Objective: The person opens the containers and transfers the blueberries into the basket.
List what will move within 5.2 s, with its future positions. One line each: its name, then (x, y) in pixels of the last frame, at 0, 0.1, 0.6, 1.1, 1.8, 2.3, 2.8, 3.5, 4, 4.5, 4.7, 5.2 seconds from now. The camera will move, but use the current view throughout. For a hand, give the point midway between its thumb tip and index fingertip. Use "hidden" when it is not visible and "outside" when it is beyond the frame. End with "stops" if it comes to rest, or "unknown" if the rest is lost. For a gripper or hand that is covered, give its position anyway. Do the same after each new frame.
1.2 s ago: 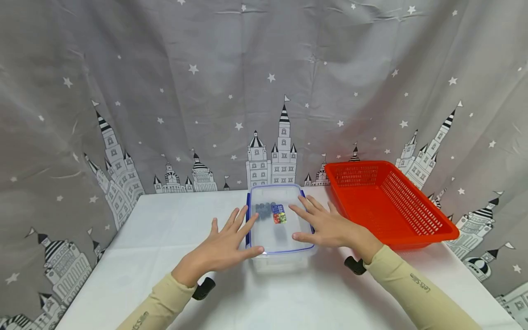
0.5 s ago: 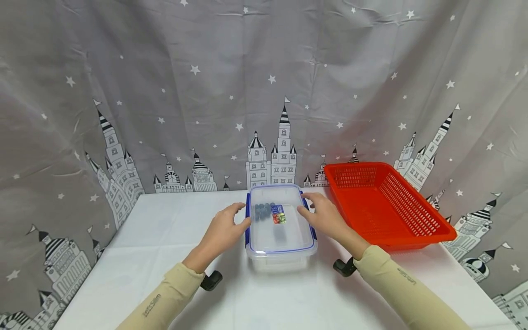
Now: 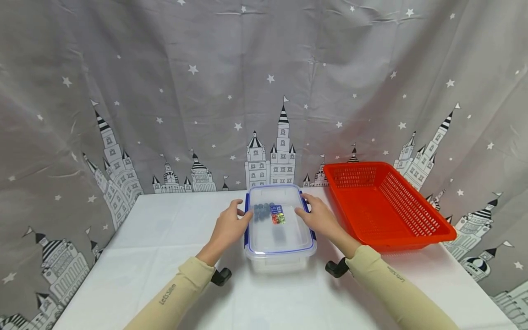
left hand: (238, 205) (238, 205) (237, 207) (236, 206) (231, 218) (236, 207) (249, 208) (248, 208) (248, 208) (248, 209) (245, 207) (245, 214)
right hand: (289, 201) (289, 201) (288, 202) (288, 202) (288, 202) (288, 202) (289, 202) (294, 200) (295, 201) (298, 210) (296, 203) (293, 206)

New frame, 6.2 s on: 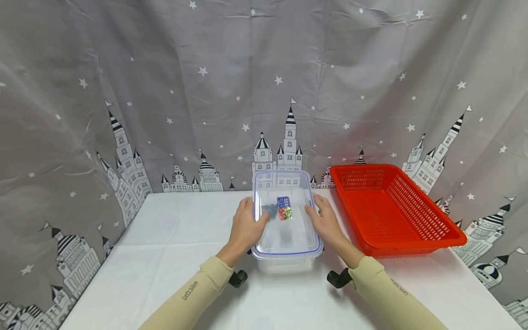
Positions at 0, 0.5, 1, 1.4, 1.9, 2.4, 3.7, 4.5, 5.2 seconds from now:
clear plastic lid with blue rim: (285, 211) (286, 204) (282, 201) (263, 198) (237, 195) (215, 199) (194, 215) (191, 216) (190, 220)
left hand: (251, 203) (253, 195) (247, 192) (229, 189) (200, 188) (179, 193) (158, 212) (157, 216) (154, 219)
right hand: (299, 198) (302, 190) (297, 187) (282, 186) (256, 185) (230, 193) (210, 213) (211, 209) (205, 220)

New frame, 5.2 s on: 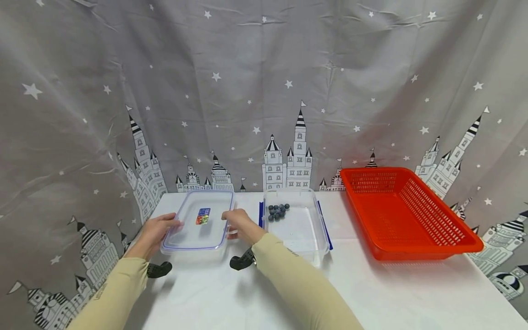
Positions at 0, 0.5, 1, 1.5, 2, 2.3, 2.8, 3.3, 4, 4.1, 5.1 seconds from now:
left hand: (168, 217) (168, 222) (167, 225) (163, 223) (171, 215) (184, 209) (212, 204) (236, 206) (258, 215) (259, 216) (257, 222)
right hand: (216, 219) (216, 220) (217, 221) (218, 217) (225, 202) (235, 195) (258, 188) (265, 190) (272, 191) (274, 191) (273, 208)

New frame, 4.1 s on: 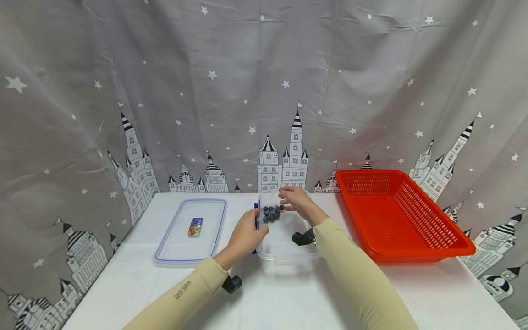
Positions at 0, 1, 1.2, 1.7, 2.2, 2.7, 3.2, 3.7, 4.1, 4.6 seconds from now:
blueberry: hidden hidden hidden hidden hidden (276, 217) (275, 217) (275, 213) (271, 202) (283, 188)
right hand: (269, 192) (268, 209) (269, 212) (272, 214) (271, 216) (272, 216) (269, 217) (268, 212) (263, 201) (273, 188)

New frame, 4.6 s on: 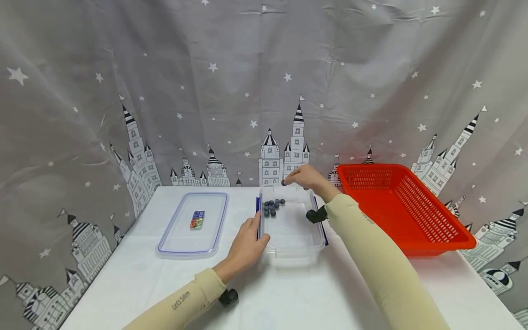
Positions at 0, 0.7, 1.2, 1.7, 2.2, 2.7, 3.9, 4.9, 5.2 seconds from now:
blueberry: (284, 182) (333, 171) (358, 182) (366, 198) (363, 212) stops
right hand: (275, 182) (323, 171) (349, 185) (362, 198) (362, 201) (342, 187) (286, 180) (256, 195) (255, 199)

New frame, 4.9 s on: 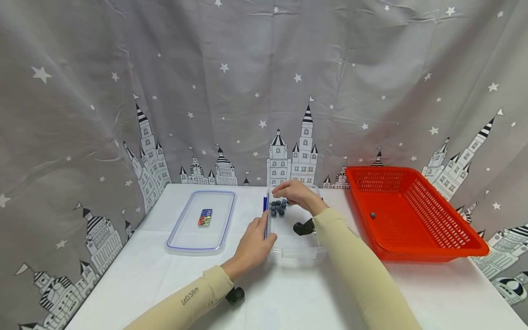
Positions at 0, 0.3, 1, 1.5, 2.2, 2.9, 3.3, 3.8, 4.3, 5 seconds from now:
blueberry: hidden hidden hidden hidden hidden (279, 210) (278, 209) (278, 209) (277, 200) (288, 177)
right hand: (264, 195) (262, 198) (266, 206) (268, 209) (270, 208) (270, 209) (270, 209) (270, 208) (267, 198) (278, 176)

